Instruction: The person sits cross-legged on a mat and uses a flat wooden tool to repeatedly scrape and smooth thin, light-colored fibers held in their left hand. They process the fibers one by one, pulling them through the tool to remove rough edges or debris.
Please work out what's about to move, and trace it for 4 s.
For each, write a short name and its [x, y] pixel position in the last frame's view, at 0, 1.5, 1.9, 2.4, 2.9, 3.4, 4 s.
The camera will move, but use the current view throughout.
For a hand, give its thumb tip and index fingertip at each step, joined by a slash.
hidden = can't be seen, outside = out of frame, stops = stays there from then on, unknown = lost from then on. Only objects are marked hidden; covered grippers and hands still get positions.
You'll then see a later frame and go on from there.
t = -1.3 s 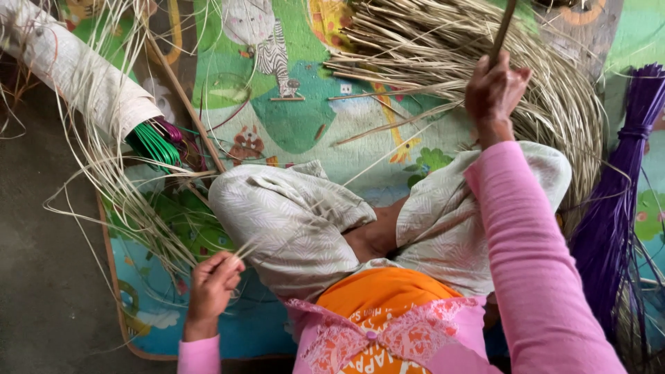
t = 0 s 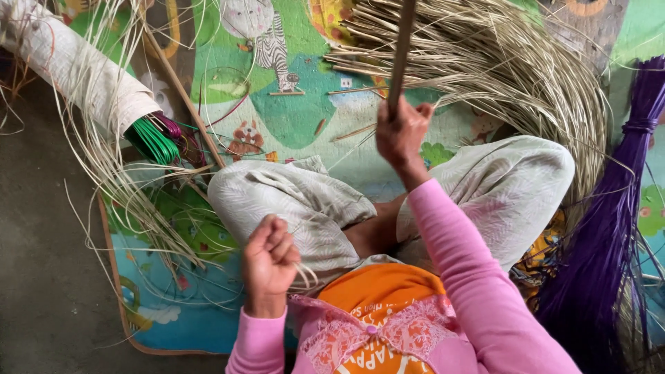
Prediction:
flat wooden scraping tool: [401, 54] [436, 103] [498, 99] [514, 99] [453, 61] [477, 52] [438, 73]
thin pale fiber strands: [348, 156] [360, 175] [351, 183] [355, 184] [358, 162] [276, 204] [284, 196]
left hand: [271, 219]/[276, 226] [325, 210]/[326, 221] [262, 219]/[265, 213] [266, 218]/[268, 211] [320, 202]/[325, 202] [194, 164]/[199, 160] [184, 175]/[185, 174]
right hand: [381, 103]/[387, 115] [394, 133]/[389, 134] [472, 119]/[455, 146] [483, 118]/[464, 144] [422, 132]/[419, 138] [468, 130]/[472, 129] [427, 141]/[424, 140]

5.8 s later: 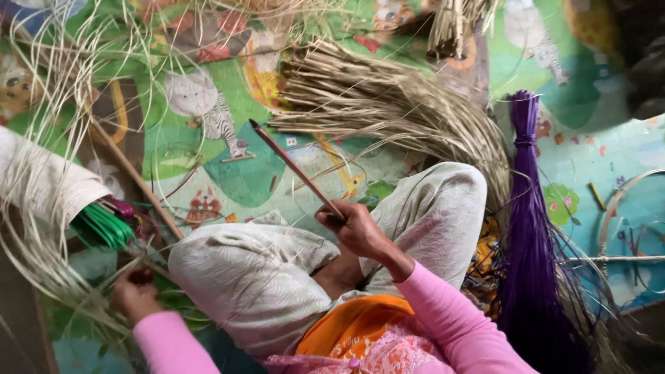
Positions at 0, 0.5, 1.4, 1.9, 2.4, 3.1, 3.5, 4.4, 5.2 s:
flat wooden scraping tool: [299, 172] [292, 165] [237, 242] [350, 153] [416, 102] [270, 285] [323, 190] [411, 35] [374, 181]
thin pale fiber strands: [88, 286] [88, 264] [181, 248] [201, 250] [195, 292] [183, 363] [246, 186] hidden hidden
left hand: [132, 262]/[130, 266] [114, 252]/[108, 252] [201, 245]/[205, 248] unknown
right hand: [317, 216]/[321, 221] [311, 210]/[312, 216] [275, 256]/[285, 255] [393, 151]/[391, 153] [383, 131]/[373, 145] [337, 294]/[333, 293] [402, 2]/[390, 9] [400, 73]/[400, 87] [340, 200]/[341, 204]

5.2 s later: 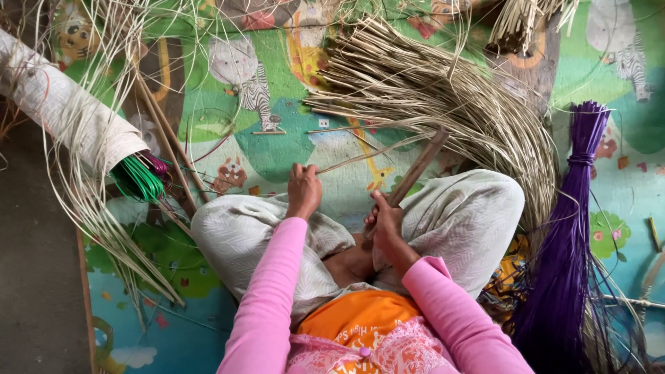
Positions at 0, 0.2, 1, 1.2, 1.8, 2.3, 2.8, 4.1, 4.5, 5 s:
flat wooden scraping tool: [412, 177] [398, 180] [406, 171] [406, 169] [398, 170] [348, 159] [404, 155] [396, 156] [396, 155] [378, 152]
thin pale fiber strands: [379, 152] [382, 152] [397, 136] [396, 132] [400, 126] [391, 121] [394, 119] [384, 128] [387, 136] [386, 126]
left hand: [317, 181]/[317, 172] [321, 169]/[324, 160] [360, 190]/[360, 183] [363, 187]/[365, 183] [381, 174]/[375, 179] [372, 172]/[365, 175] [379, 163]/[375, 169] [376, 186]/[374, 180] [371, 192]/[368, 191] [376, 183]/[372, 184]

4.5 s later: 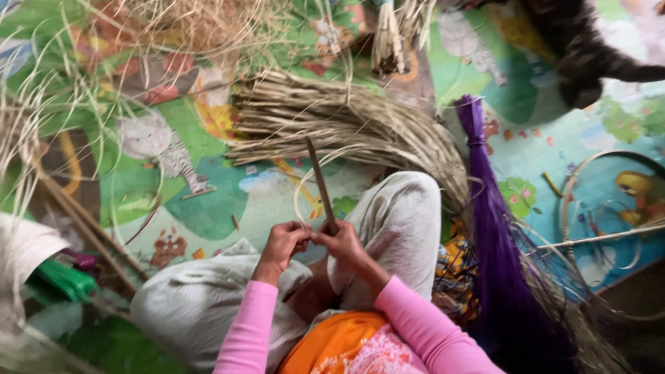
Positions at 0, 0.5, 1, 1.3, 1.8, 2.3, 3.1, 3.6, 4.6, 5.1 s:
flat wooden scraping tool: [322, 192] [304, 195] [336, 182] [301, 207] [319, 209] [309, 235] [394, 165] [390, 170] [366, 128] [331, 164]
thin pale fiber strands: [303, 181] [302, 172] [303, 169] [318, 169] [332, 156] [346, 176] [256, 201] [271, 188] [178, 263] [241, 189]
left hand: [311, 232]/[308, 232] [310, 224]/[307, 226] [323, 217]/[321, 218] [313, 208]/[315, 222] [312, 210]/[314, 210] [309, 211]/[309, 230] [81, 254]/[87, 252] [159, 203]/[162, 211] outside unknown
right hand: [307, 235]/[317, 234] [313, 233]/[316, 236] [323, 221]/[328, 232] [315, 233]/[320, 243] [321, 232]/[323, 236] [311, 242]/[310, 238] [362, 166]/[361, 169] [360, 168]/[356, 169] [332, 144]/[333, 147] [317, 174]/[316, 190]

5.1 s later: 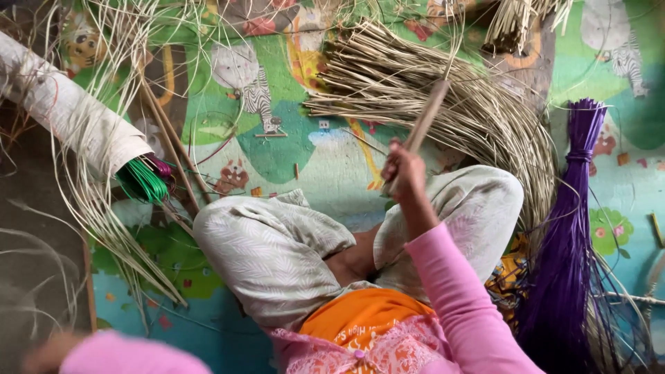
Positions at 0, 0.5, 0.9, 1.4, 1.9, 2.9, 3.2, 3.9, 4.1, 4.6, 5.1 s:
flat wooden scraping tool: [418, 133] [417, 180] [392, 140] [522, 119] [381, 108] [371, 87] [354, 122] [303, 137] [315, 121] [349, 128] [368, 108]
thin pale fiber strands: [320, 133] [394, 78] [377, 92] [355, 107] [349, 113] [352, 151] [339, 141] [338, 117] [345, 122] [336, 132] [326, 136]
right hand: [399, 139]/[392, 156] [378, 198]/[371, 211] [358, 164]/[356, 169] [480, 112]/[467, 123] [370, 143]/[365, 156] [379, 132]/[385, 138] [368, 157]/[357, 165] [329, 181]/[337, 183] [337, 163]/[345, 169] [358, 169]/[347, 168] [369, 152]/[360, 164]

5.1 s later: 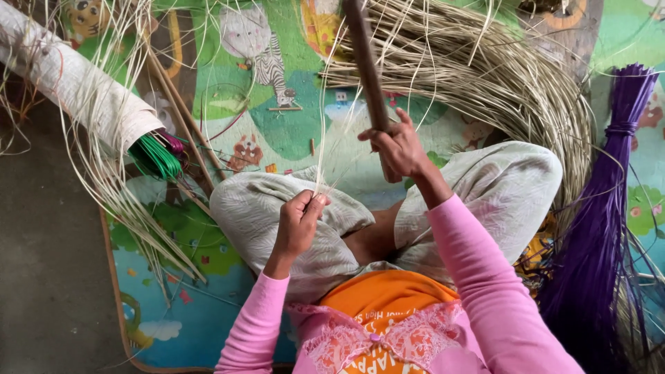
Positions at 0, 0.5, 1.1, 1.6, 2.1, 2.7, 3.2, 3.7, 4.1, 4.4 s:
flat wooden scraping tool: [373, 88] [279, 153] [352, 86] [376, 93] [267, 181] [385, 72] [343, 99] [416, 61] [468, 159] [415, 147]
thin pale fiber strands: [327, 119] [331, 113] [339, 145] [324, 134] [317, 121] [309, 134] [322, 112] [362, 162] [397, 107] [408, 137]
left hand: [321, 197]/[327, 205] [320, 205]/[323, 214] [320, 230]/[323, 251] [313, 228]/[319, 238] [313, 224]/[313, 236] [250, 236]/[243, 243] [354, 179]/[351, 184] [327, 177]/[327, 185] [345, 179]/[345, 184] [352, 189]/[351, 187]
right hand: [373, 135]/[364, 149] [315, 186]/[324, 187] [369, 127]/[372, 134] [371, 136]/[362, 135] [310, 209]/[318, 207] [389, 121]/[392, 136] [353, 156]/[363, 164] [419, 114]/[423, 122] [400, 167]/[395, 175] [363, 178]/[362, 174]

